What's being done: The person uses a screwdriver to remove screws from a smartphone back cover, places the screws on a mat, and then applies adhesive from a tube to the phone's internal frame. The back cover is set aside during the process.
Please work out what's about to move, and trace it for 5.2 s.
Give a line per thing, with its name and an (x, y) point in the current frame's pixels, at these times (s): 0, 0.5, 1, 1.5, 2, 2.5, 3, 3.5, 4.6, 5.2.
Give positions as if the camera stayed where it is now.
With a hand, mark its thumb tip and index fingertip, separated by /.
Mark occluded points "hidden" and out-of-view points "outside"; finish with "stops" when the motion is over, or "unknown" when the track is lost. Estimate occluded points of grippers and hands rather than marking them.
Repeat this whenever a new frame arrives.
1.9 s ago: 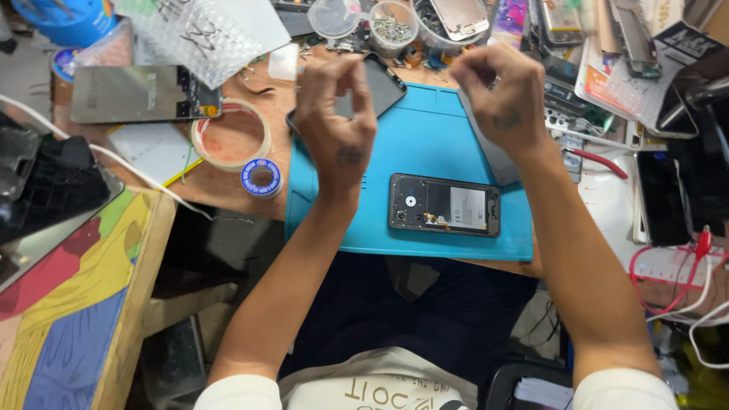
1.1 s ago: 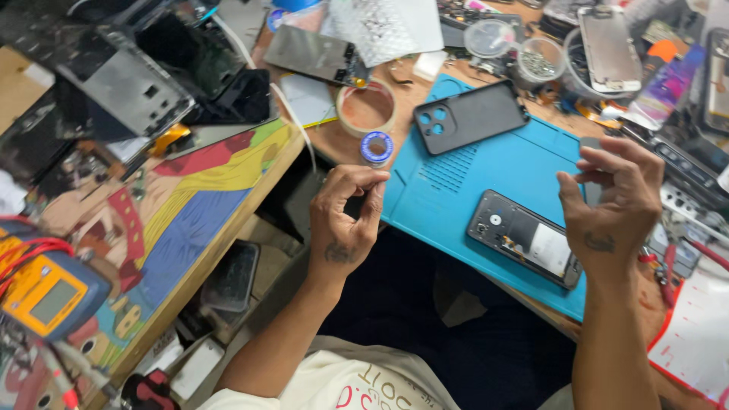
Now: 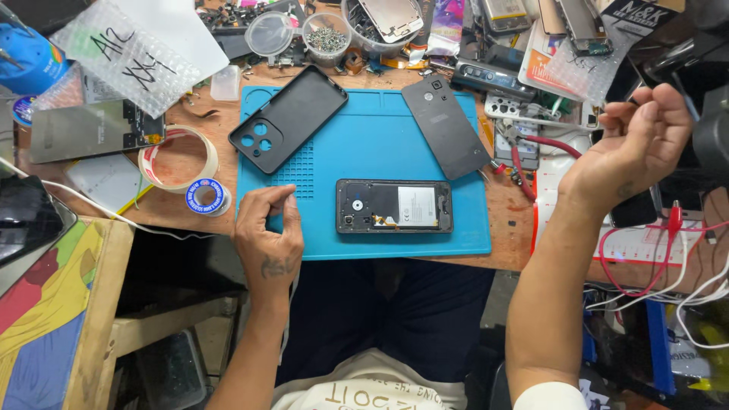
white adhesive tube: hidden hidden hidden outside outside outside outside outside (379, 134) (382, 129)
small white tube cap: hidden hidden hidden hidden hidden hidden outside outside (338, 131) (348, 128)
left hand: (292, 197)/(293, 186) (236, 234)/(229, 218) outside outside outside outside outside outside (343, 132)/(346, 122) (350, 108)/(330, 151)
right hand: (651, 105)/(661, 89) (376, 170)/(402, 125) (235, 256)/(233, 214) (161, 339)/(141, 289) (144, 380)/(112, 339) (167, 370)/(146, 342) (178, 361)/(159, 346) (234, 310)/(223, 295) (376, 144)/(382, 116) (378, 142)/(383, 116)

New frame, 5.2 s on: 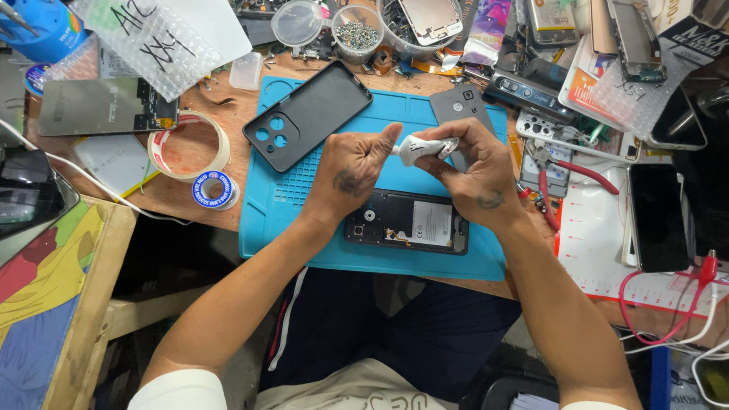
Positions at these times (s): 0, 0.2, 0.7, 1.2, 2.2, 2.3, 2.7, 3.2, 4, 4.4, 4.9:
white adhesive tube: (426, 149) (430, 147) (455, 137) (457, 138) (444, 148) (446, 146) (456, 144) (465, 139) (518, 240) (490, 251) (450, 259)
small white tube cap: (394, 149) hidden hidden hidden hidden hidden hidden (359, 128) stops
opened smartphone with exposed battery: (408, 221) (408, 221) (408, 221) (408, 221) (408, 221) (408, 221) (408, 221) (408, 221) (412, 220) (397, 212) (394, 210)
left hand: (398, 128)/(369, 167) (395, 126)/(363, 172) (386, 136)/(379, 143) (378, 136)/(377, 129) (397, 148)/(395, 145) (397, 148)/(396, 147) (391, 146)/(394, 149) (314, 187)/(317, 211) (376, 258)/(363, 185) (384, 254)/(346, 192) (345, 223)/(341, 192)
right hand: (421, 163)/(430, 137) (425, 162)/(433, 135) (445, 150)/(459, 126) (446, 150)/(462, 125) (436, 161)/(449, 138) (437, 161)/(451, 136) (448, 156)/(461, 130) (457, 153)/(473, 125) (516, 253)/(520, 231) (488, 261)/(494, 244) (434, 267)/(449, 250)

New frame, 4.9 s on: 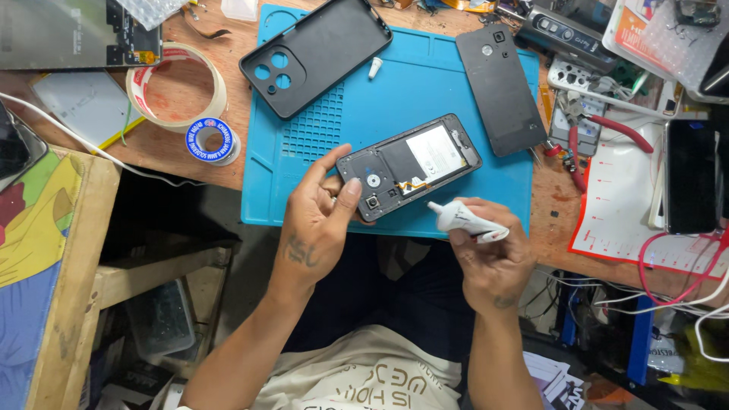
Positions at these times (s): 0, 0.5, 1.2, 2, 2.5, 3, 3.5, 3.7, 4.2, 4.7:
white adhesive tube: (468, 221) (423, 235) (415, 238) (416, 238) (421, 233) (429, 229) (438, 223) (443, 222) (448, 218) (455, 216)
right hand: (453, 230)/(471, 212) (409, 243)/(423, 225) (401, 244)/(416, 229) (401, 244)/(417, 229) (408, 237)/(423, 222) (413, 233)/(430, 218) (423, 227)/(440, 213) (427, 224)/(444, 212) (432, 220)/(448, 210) (440, 218)/(456, 207)

